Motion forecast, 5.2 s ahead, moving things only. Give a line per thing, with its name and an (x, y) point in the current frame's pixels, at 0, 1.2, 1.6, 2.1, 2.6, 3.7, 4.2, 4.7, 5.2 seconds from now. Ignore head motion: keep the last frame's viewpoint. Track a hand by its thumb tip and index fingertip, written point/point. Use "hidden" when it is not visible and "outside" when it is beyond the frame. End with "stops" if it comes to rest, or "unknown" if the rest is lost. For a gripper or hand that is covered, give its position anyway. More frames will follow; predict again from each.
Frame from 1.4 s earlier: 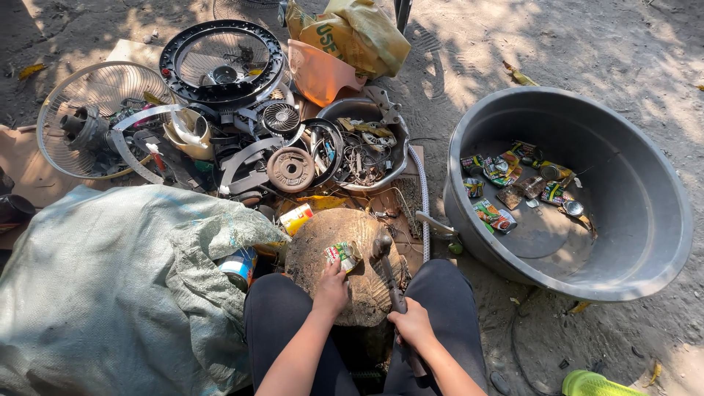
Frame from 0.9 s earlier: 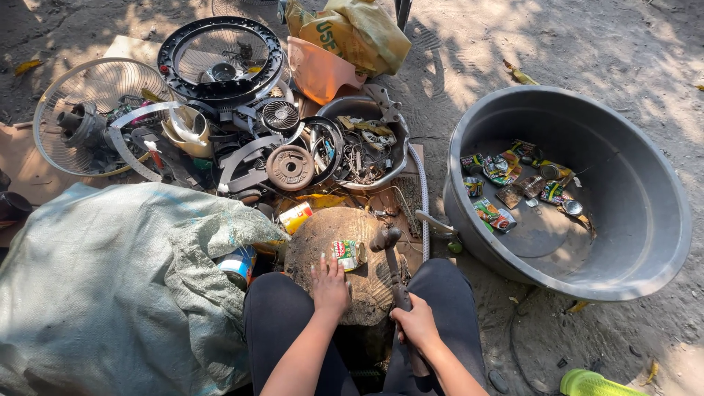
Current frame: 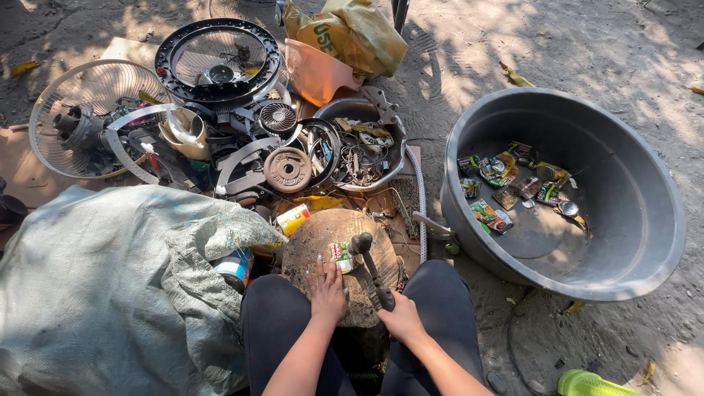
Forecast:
dark metal hammer: (377, 282) (383, 285) (387, 272) (387, 268) (379, 280) (372, 283) (394, 265) (379, 283) (375, 289)
left hand: (342, 289)/(336, 266) (350, 297)/(336, 266) (349, 297)/(335, 267) (350, 301)/(336, 266) (349, 302)/(335, 265) stops
right hand: (384, 312)/(382, 306) (386, 313)/(385, 307) (386, 299)/(387, 294) (387, 294)/(389, 287) (383, 306)/(386, 300) (378, 313)/(380, 298) (391, 297)/(390, 290) (384, 314)/(387, 310) (382, 320)/(384, 318)

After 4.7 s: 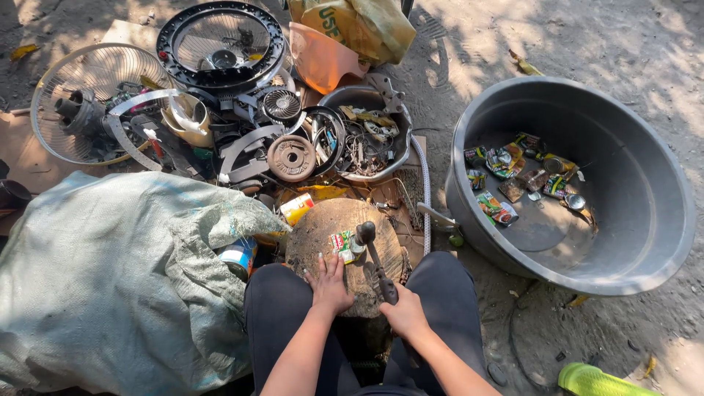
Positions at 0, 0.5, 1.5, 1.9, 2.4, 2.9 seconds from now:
dark metal hammer: (382, 275) (378, 282) (389, 261) (395, 278) (380, 282) (391, 261)
right hand: (387, 306)/(389, 303) (384, 313)/(386, 310) (390, 290)/(391, 281) (394, 305)/(395, 302) (388, 312)/(390, 308) (387, 289)/(391, 284)

